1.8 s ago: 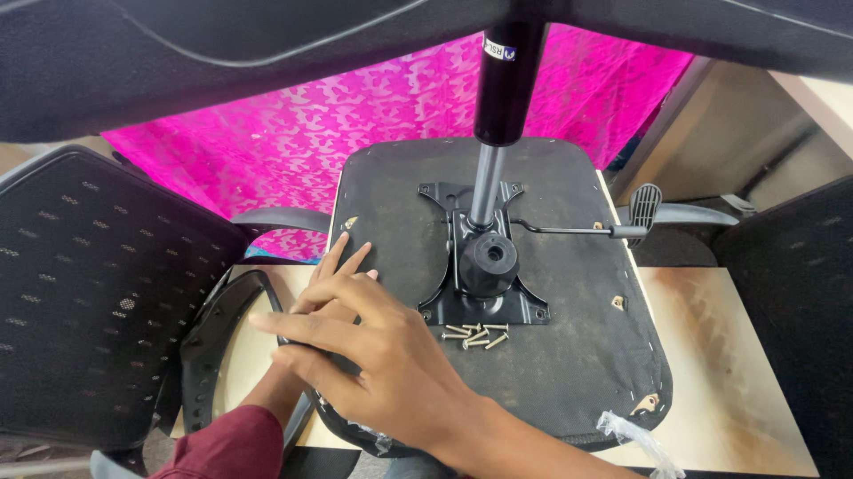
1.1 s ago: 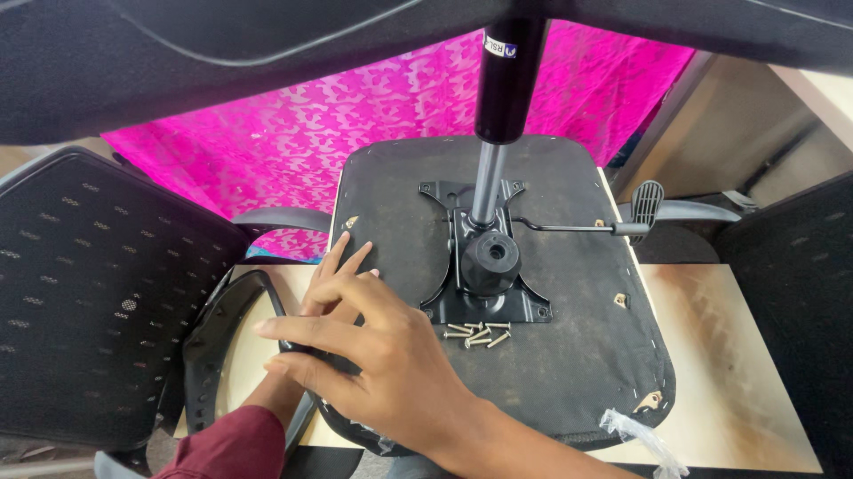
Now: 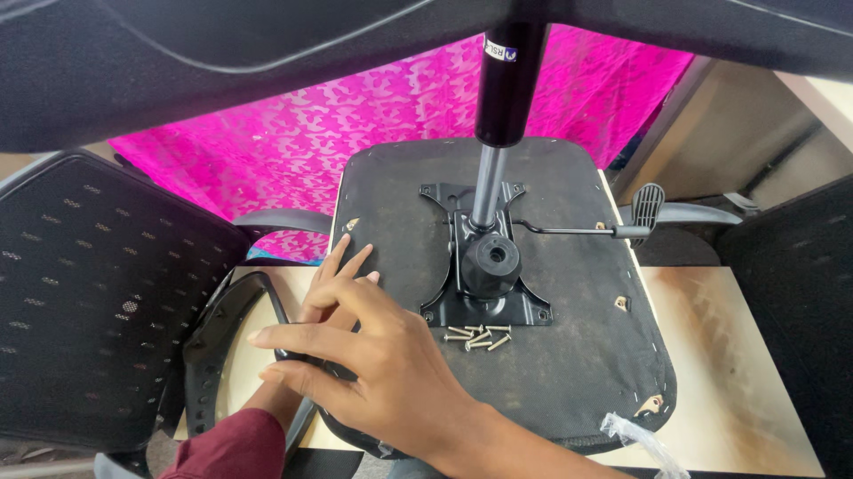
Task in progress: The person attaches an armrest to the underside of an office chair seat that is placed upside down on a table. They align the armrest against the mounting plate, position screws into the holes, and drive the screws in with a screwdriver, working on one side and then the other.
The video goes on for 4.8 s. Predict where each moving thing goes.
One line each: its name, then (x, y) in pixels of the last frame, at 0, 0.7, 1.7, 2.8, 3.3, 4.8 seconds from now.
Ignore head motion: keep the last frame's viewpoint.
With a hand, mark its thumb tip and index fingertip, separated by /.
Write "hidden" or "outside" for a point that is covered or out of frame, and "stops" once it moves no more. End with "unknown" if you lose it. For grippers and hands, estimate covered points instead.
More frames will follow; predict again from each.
black-handled screwdriver: (317, 365) (311, 372) (281, 363) (321, 365) (284, 353) (311, 365)
left hand: (373, 297)/(379, 265) (375, 288)/(356, 246) (373, 284)/(373, 251) (373, 290)/(365, 249) (374, 283)/(368, 248) (374, 287)/(370, 256)
right hand: (277, 376)/(260, 328) (280, 383)/(262, 328) (279, 369)/(241, 322) (283, 358)/(255, 307) (290, 356)/(255, 304) (274, 362)/(241, 312)

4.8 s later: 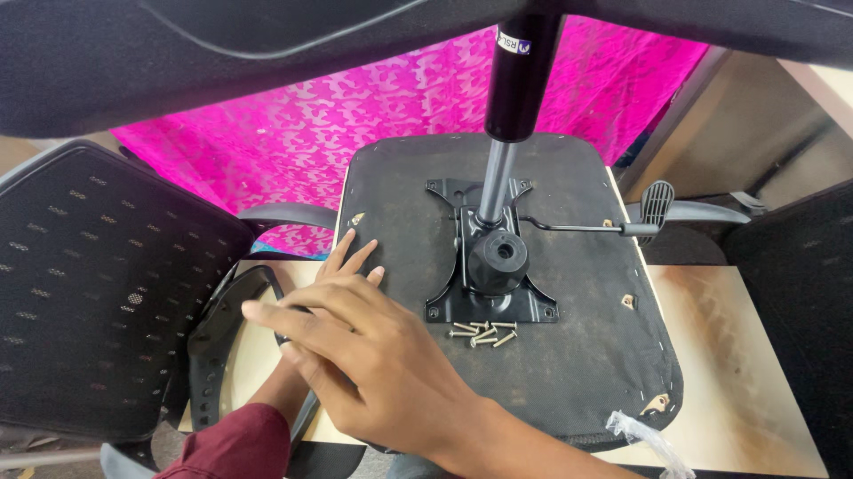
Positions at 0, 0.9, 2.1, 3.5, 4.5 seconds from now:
black-handled screwdriver: (317, 358) (291, 334) (292, 339) (310, 357) (318, 346)
left hand: (378, 282)/(375, 251) (375, 278)/(372, 245) (376, 279)/(362, 242) (369, 277)/(354, 233) (383, 297)/(395, 281)
right hand: (281, 355)/(247, 304) (297, 343)/(273, 286) (289, 337)/(261, 289) (279, 364)/(263, 308) (280, 343)/(260, 298)

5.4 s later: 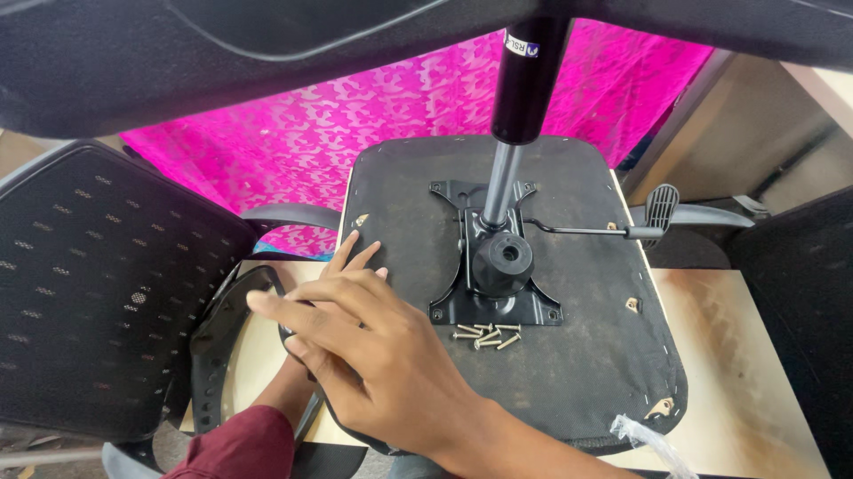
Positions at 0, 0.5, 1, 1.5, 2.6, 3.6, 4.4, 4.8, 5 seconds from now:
black-handled screwdriver: (320, 350) (297, 328) (296, 324) (319, 352) (303, 329) (313, 334) (298, 329) (299, 332) (318, 349)
left hand: (384, 283)/(380, 246) (382, 277)/(379, 244) (373, 280)/(361, 234) (372, 281)/(365, 241) (358, 269)/(361, 231) (361, 273)/(359, 240) (375, 277)/(375, 246) (379, 280)/(382, 250) (376, 291)/(382, 261)
right hand: (292, 346)/(257, 299) (297, 336)/(275, 277) (300, 337)/(282, 287) (287, 359)/(274, 305) (294, 334)/(269, 289) (300, 345)/(278, 291) (308, 340)/(282, 283) (304, 339)/(278, 280) (283, 357)/(266, 306)

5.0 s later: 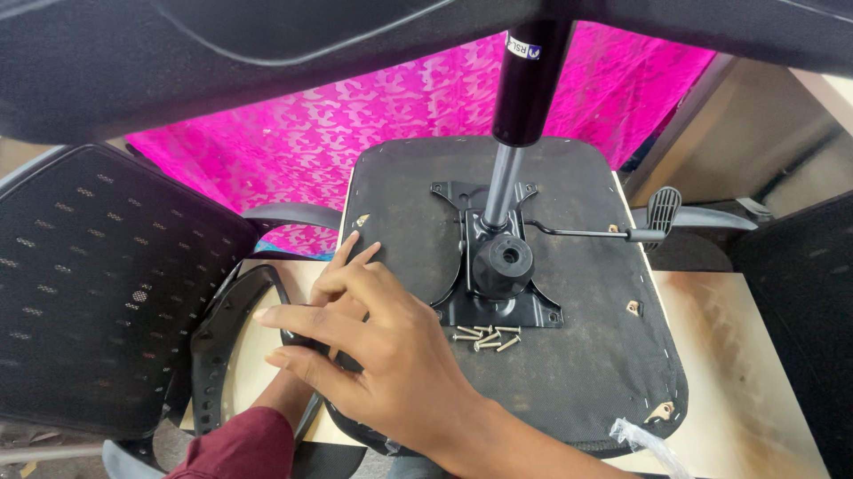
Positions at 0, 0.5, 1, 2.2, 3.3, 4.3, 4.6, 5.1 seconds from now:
black-handled screwdriver: (317, 350) (320, 357) (303, 339) (318, 348) (303, 334) (304, 346) (288, 330) (293, 329)
left hand: (376, 291)/(382, 262) (383, 290)/(381, 255) (383, 287)/(391, 266) (366, 278)/(360, 236) (349, 271)/(355, 239) (368, 268)/(387, 245) (361, 276)/(355, 235) (347, 274)/(351, 236)

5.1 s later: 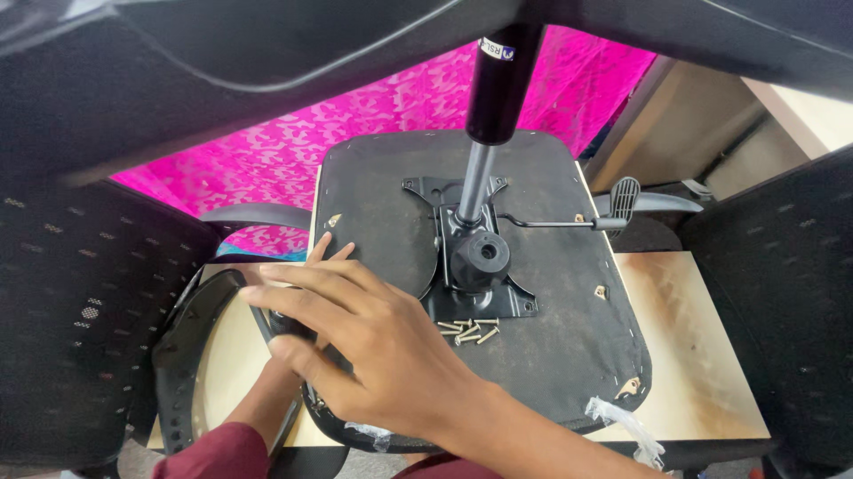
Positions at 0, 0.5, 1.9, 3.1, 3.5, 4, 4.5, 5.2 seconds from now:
black-handled screwdriver: (293, 329) (310, 317) (362, 284) (360, 280) stops
silver screw: hidden (314, 382) (317, 401) stops
left hand: (329, 271)/(330, 234) (301, 322)/(303, 291) (327, 404)/(319, 398) (335, 398)/(316, 406) (330, 407)/(329, 392) (341, 402)/(320, 385) (333, 398)/(320, 400) (330, 402)/(317, 406)
right hand: (283, 346)/(256, 298) (314, 327)/(287, 282) (359, 289)/(337, 251) (353, 285)/(334, 250) (352, 286)/(331, 249) (347, 288)/(326, 254) stops

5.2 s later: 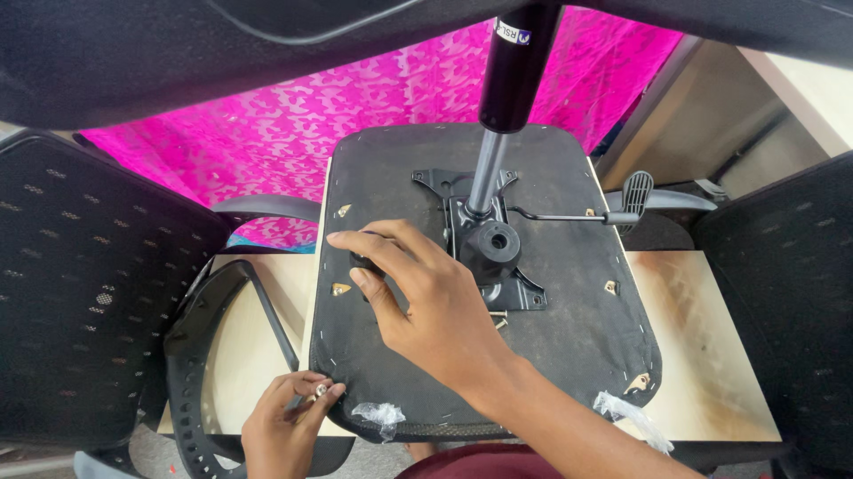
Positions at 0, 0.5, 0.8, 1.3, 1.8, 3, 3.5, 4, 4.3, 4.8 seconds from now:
black-handled screwdriver: (365, 269) (380, 263) (428, 198) (411, 192) (345, 239) (313, 227) (307, 227) (307, 218) (313, 225) (310, 214)
silver screw: (321, 390) (374, 363) (446, 342) (450, 330) hidden hidden hidden hidden hidden hidden
left hand: (334, 391)/(322, 395) (381, 370)/(370, 359) (455, 349)/(447, 336) (412, 312)/(403, 303) (336, 300)/(323, 296) (338, 296)/(323, 295) stops
right hand: (354, 274)/(337, 241) (370, 259)/(358, 218) (435, 181)/(434, 141) (417, 176)/(418, 133) (340, 234)/(331, 192) (278, 229)/(293, 200) (270, 229)/(283, 200) (292, 222)/(276, 174) (285, 234)/(283, 192) (292, 220)/(288, 181)

